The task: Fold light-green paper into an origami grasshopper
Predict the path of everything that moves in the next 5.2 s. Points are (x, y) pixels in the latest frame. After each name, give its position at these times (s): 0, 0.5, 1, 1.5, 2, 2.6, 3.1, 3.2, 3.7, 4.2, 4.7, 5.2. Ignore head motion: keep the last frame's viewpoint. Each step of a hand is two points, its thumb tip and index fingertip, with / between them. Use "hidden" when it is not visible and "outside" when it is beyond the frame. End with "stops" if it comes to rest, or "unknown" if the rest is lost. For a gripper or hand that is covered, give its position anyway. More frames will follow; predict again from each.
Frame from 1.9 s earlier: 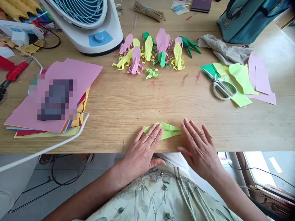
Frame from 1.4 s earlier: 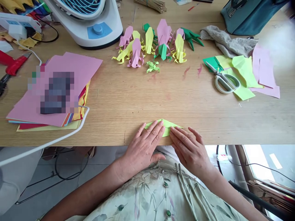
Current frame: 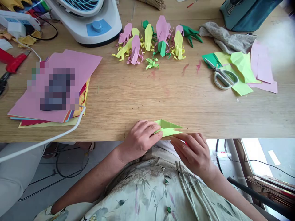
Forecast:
left hand: (159, 135)/(162, 134) (160, 136)/(162, 136) (159, 136)/(160, 137) (155, 133)/(155, 135) (160, 133)/(159, 135) (162, 132)/(162, 134) (162, 132)/(163, 133) (163, 131)/(163, 133) (164, 130)/(163, 133) (166, 131)/(164, 133) (167, 130)/(166, 133) (168, 129)/(164, 132)
right hand: (176, 143)/(171, 141) (171, 135)/(166, 131) (167, 137)/(166, 139) (167, 136)/(166, 137) (167, 136)/(167, 137) (172, 134)/(172, 135) (170, 133)/(170, 134) (172, 133)/(172, 134) (178, 131)/(177, 133) (189, 134)/(188, 133) (180, 132)/(180, 132) (180, 129)/(181, 133)

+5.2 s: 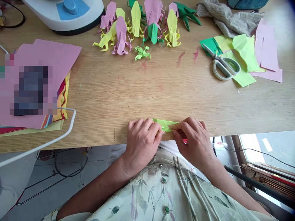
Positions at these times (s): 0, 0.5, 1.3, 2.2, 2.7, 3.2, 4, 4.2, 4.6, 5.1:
left hand: (162, 129)/(158, 133) (161, 127)/(158, 131) (160, 127)/(158, 132) (160, 127)/(158, 131) (162, 129)/(159, 131) (154, 129)/(152, 133) (150, 129)/(150, 134) (150, 129)/(149, 134) (141, 140)/(151, 134) (143, 141)/(152, 133)
right hand: (175, 129)/(176, 133) (175, 129)/(176, 133) (176, 138)/(170, 129) (179, 140)/(175, 128) (171, 136)/(162, 129) (169, 135)/(161, 132) (166, 141)/(157, 133) stops

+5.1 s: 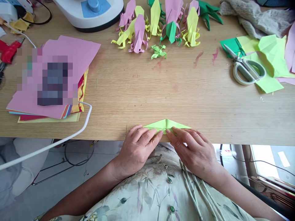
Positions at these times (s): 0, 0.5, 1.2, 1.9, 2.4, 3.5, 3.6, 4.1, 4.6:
left hand: (154, 140)/(164, 133) (151, 142)/(160, 133) (152, 144)/(161, 135) (160, 132)/(160, 134) (159, 132)/(160, 135) (155, 133)/(157, 136) (155, 133)/(157, 136) (152, 137)/(159, 136) (151, 146)/(160, 137)
right hand: (176, 142)/(168, 133) (176, 143)/(168, 133) (177, 145)/(168, 135) (173, 146)/(168, 135) stops

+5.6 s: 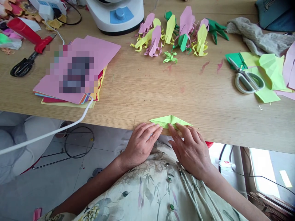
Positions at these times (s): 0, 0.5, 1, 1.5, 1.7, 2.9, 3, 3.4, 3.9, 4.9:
left hand: (155, 138)/(165, 129) (157, 137)/(165, 129) (157, 137)/(167, 129) (159, 137)/(168, 129) (160, 138)/(168, 129) (167, 143)/(171, 124) (168, 144)/(171, 125) (168, 146)/(172, 124) (168, 145)/(169, 123) (163, 144)/(167, 120)
right hand: (172, 140)/(169, 125) (172, 140)/(169, 126) (173, 139)/(169, 126) (172, 141)/(170, 125) (173, 141)/(171, 125) (179, 141)/(177, 129) (178, 141)/(176, 128) (173, 141)/(174, 127) (174, 142)/(180, 126) (182, 146)/(187, 131)

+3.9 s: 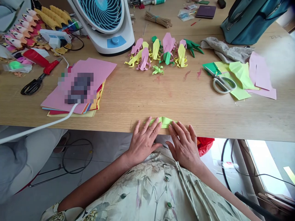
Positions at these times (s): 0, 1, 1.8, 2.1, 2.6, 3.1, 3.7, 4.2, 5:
light-green folded origami paper: (164, 123) (162, 123) (170, 120) (171, 122) (170, 124) (166, 124) (167, 122) stops
left hand: (163, 144)/(162, 124) (158, 144)/(159, 121) (166, 135)/(168, 123) (162, 130)/(167, 126) (165, 131)/(169, 125) (163, 129)/(167, 125) (162, 125)/(164, 124) (162, 126)/(164, 126) (160, 125)/(163, 125)
right hand: (168, 141)/(170, 125) (175, 143)/(176, 128) (170, 148)/(164, 145) (175, 136)/(173, 126) (171, 139)/(166, 132) (167, 133)/(164, 130) (168, 129)/(166, 129) (167, 130)/(166, 125) (167, 129)/(165, 128)

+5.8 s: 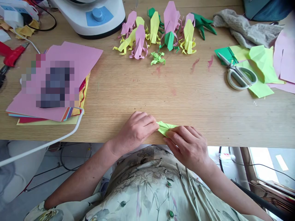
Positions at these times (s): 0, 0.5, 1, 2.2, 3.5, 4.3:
left hand: (158, 129)/(158, 130) (152, 124)/(152, 125) (152, 124)/(151, 126) (152, 123)/(151, 125) (167, 130)/(164, 131) (166, 132)/(165, 133)
right hand: (167, 137)/(168, 138) (169, 133)/(169, 135) (169, 134)/(169, 135) (170, 134)/(169, 135) (175, 133)/(173, 135) (172, 133)/(171, 134)

